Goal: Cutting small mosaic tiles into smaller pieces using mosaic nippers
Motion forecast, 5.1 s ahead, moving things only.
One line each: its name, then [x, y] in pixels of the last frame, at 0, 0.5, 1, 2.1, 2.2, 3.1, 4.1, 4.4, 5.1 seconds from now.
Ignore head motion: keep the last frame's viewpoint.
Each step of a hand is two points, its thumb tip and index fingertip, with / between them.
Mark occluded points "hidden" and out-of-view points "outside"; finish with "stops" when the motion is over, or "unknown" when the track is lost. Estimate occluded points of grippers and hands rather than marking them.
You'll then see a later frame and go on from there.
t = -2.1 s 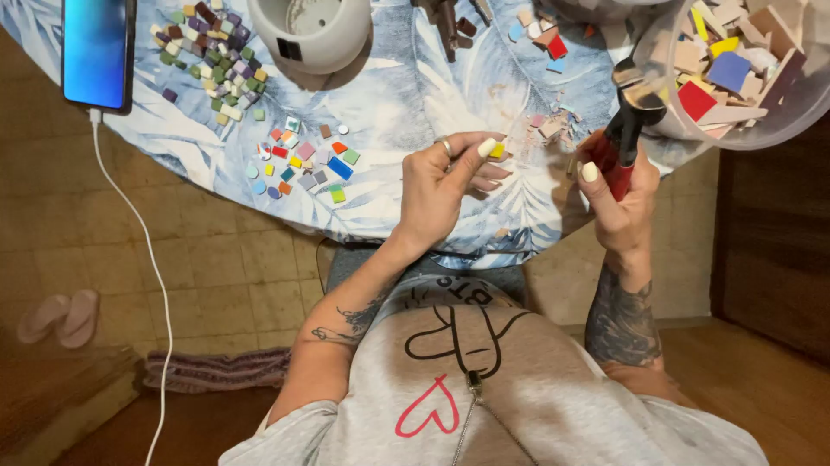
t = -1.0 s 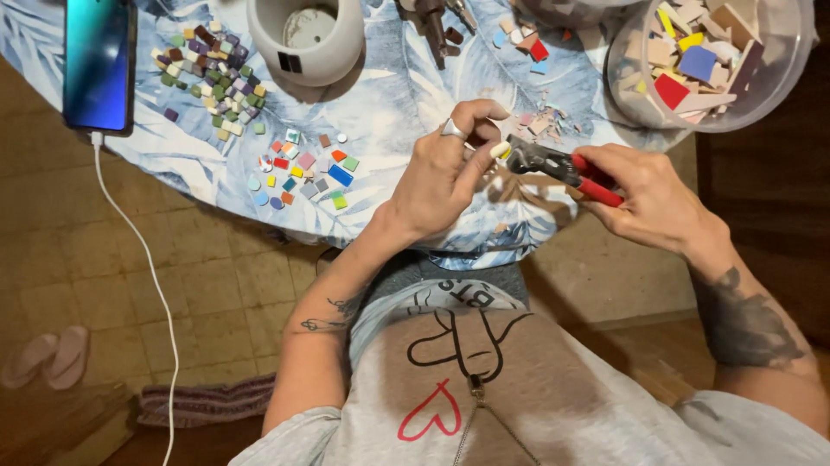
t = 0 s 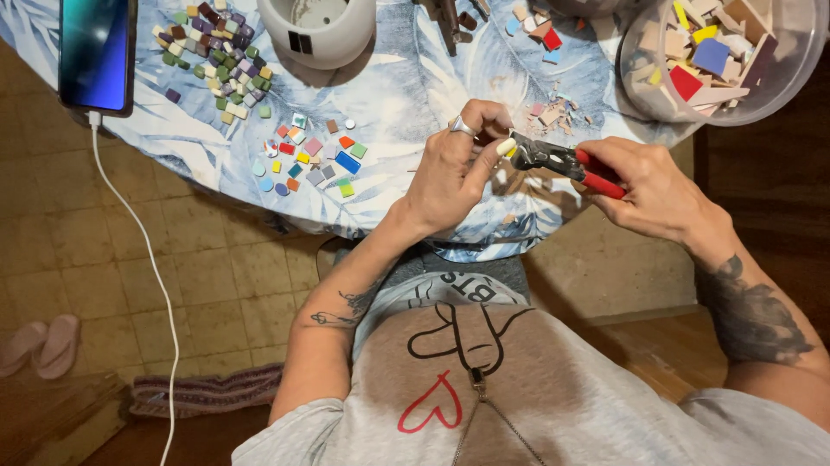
red-handled mosaic nippers: [563, 162] [564, 162] [564, 166] [577, 155] [595, 150] [629, 120] [576, 127] [577, 119] [577, 155]
small yellow tile: [511, 151] [513, 151] [512, 155] [511, 159] [512, 157] [505, 155] [528, 170] [530, 162] [510, 149]
left hand: [504, 143]/[506, 126] [505, 142]/[509, 127] [501, 146]/[505, 131] [503, 152]/[509, 133] [500, 149]/[515, 137] [509, 166]/[505, 141] [530, 173]/[527, 164] [524, 161]/[520, 144] [502, 142]/[498, 159]
right hand: [599, 191]/[580, 155] [600, 191]/[578, 152] [592, 196]/[575, 153] [592, 184]/[585, 156] [591, 177]/[592, 153] [589, 157]/[581, 148] [529, 169]/[541, 153] [530, 161]/[539, 148] [613, 178]/[594, 139]

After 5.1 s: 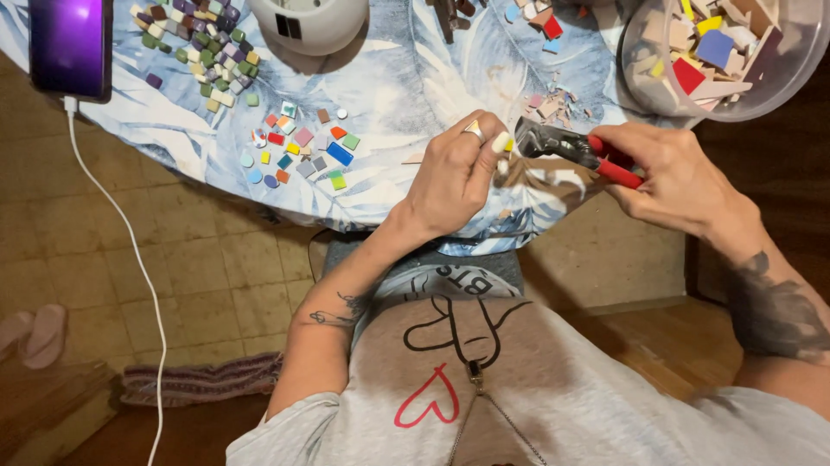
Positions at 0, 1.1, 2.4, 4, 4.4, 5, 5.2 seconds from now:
red-handled mosaic nippers: [576, 150] [570, 158] [642, 129] [602, 172] [538, 185] [505, 181] [510, 178]
small yellow tile: [508, 145] [510, 151] hidden hidden [311, 176] stops
left hand: [500, 138]/[496, 155] [497, 147]/[495, 157] [473, 204]/[469, 196] outside outside outside outside
right hand: [612, 175]/[594, 134] [609, 189]/[584, 134] [600, 158]/[587, 131] [562, 187]/[557, 160] [536, 190]/[533, 162] [517, 191]/[514, 160] [521, 196]/[514, 159]

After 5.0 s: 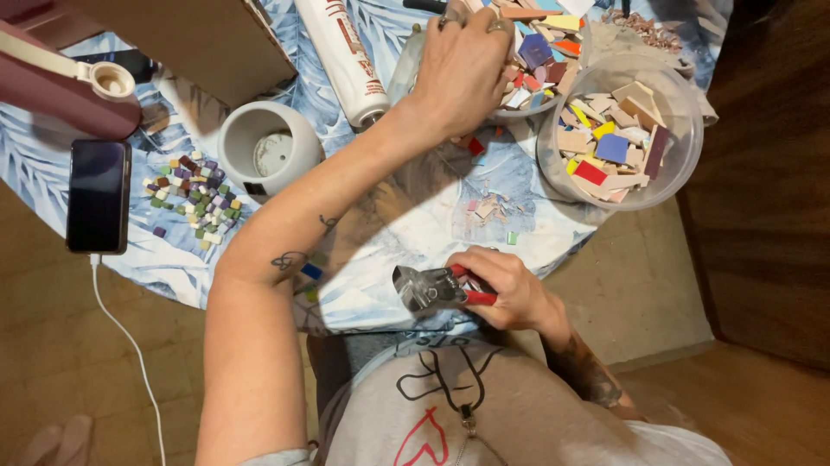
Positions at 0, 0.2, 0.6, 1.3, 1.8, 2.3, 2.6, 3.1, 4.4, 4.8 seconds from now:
red-handled mosaic nippers: [444, 287] [446, 285] [498, 236] [473, 249] [474, 252] [479, 252] [480, 252] [481, 256] [499, 243] [496, 250]
small beige tile piece: hidden hidden hidden [398, 268] [406, 270] [411, 272] [412, 274] hidden [431, 263] [428, 266]
left hand: [510, 66]/[497, 54] [516, 67]/[516, 40] [414, 204]/[416, 183] [387, 271]/[394, 255] [396, 271]/[404, 258] [400, 272]/[405, 269] [403, 271]/[404, 275] [404, 269]/[404, 276] [424, 260]/[427, 266] [420, 261]/[422, 271]
right hand: [455, 295]/[450, 268] [455, 301]/[450, 267] [496, 271]/[494, 253] [509, 280]/[485, 236] [502, 283]/[486, 235] [515, 284]/[498, 251] [520, 285]/[493, 238] [516, 287]/[492, 244] [536, 264]/[518, 238] [533, 280]/[506, 234]

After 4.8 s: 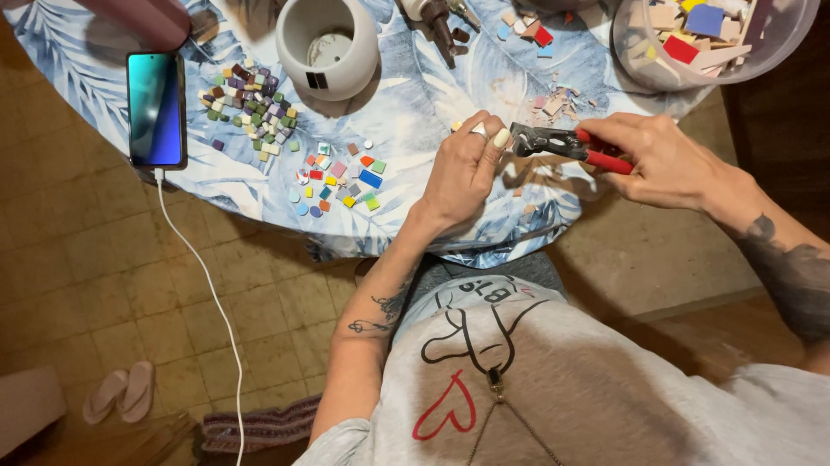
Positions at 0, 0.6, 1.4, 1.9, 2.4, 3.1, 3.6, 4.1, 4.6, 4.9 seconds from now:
right hand: [610, 173]/[580, 126] [597, 179]/[574, 137] [608, 178]/[577, 135] [603, 178]/[573, 128] [612, 175]/[581, 140] [617, 176]/[586, 144] [624, 173]/[590, 144] [621, 168]/[603, 148] [607, 175]/[579, 136] [617, 180]/[582, 135]

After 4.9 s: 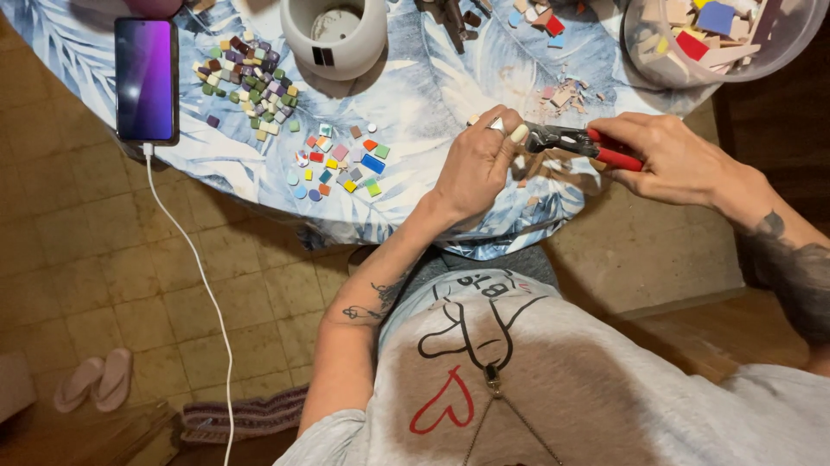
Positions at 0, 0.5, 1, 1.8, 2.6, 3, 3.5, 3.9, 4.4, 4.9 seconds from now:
red-handled mosaic nippers: [581, 144] [580, 142] [579, 142] [576, 142] [577, 143] [577, 143] [576, 144] [618, 96] [603, 79] [610, 74]
small beige tile piece: hidden hidden hidden hidden hidden hidden hidden [499, 135] [452, 114] [475, 99]
left hand: [520, 130]/[508, 160] [516, 128]/[505, 158] [515, 132]/[519, 174] [515, 131]/[517, 174] [513, 131]/[507, 164] [510, 134]/[502, 168] [509, 132]/[515, 174] [491, 128]/[500, 137] [440, 100]/[465, 98] [464, 107]/[478, 83]
right hand: [623, 175]/[590, 127] [624, 170]/[589, 125] [621, 165]/[597, 138] [613, 169]/[583, 127] [619, 170]/[585, 129] [622, 172]/[587, 129] [617, 165]/[599, 152] [585, 140]/[581, 118] [565, 125]/[558, 107] [574, 120]/[569, 95]

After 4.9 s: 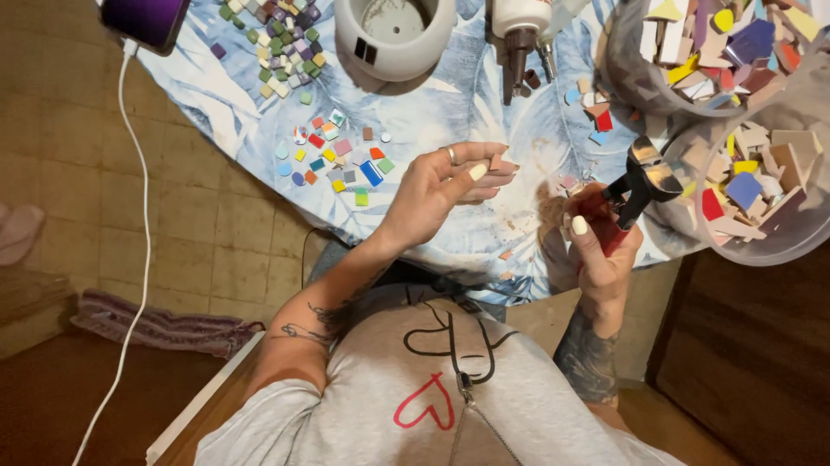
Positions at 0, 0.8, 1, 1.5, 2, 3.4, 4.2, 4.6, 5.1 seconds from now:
red-handled mosaic nippers: [629, 197] [609, 208] [614, 213] [607, 227] [576, 236] [571, 241] stops
small beige tile piece: [495, 163] [533, 226] [534, 222] [545, 218] [533, 217] hidden hidden hidden [518, 234]
left hand: [481, 167]/[505, 148] [523, 223]/[525, 194] [526, 224]/[529, 195] [532, 217]/[531, 236] [529, 208]/[495, 232] [521, 213]/[502, 224] [522, 214]/[502, 230] [521, 218]/[502, 229] [516, 225]/[496, 239]
right hand: [577, 221]/[583, 194] [534, 229]/[555, 220] [537, 226]/[558, 213] [539, 223]/[568, 208] [594, 278]/[590, 230] [590, 273]/[586, 256] [590, 280]/[585, 232] [597, 281]/[584, 255] [591, 284]/[585, 240]

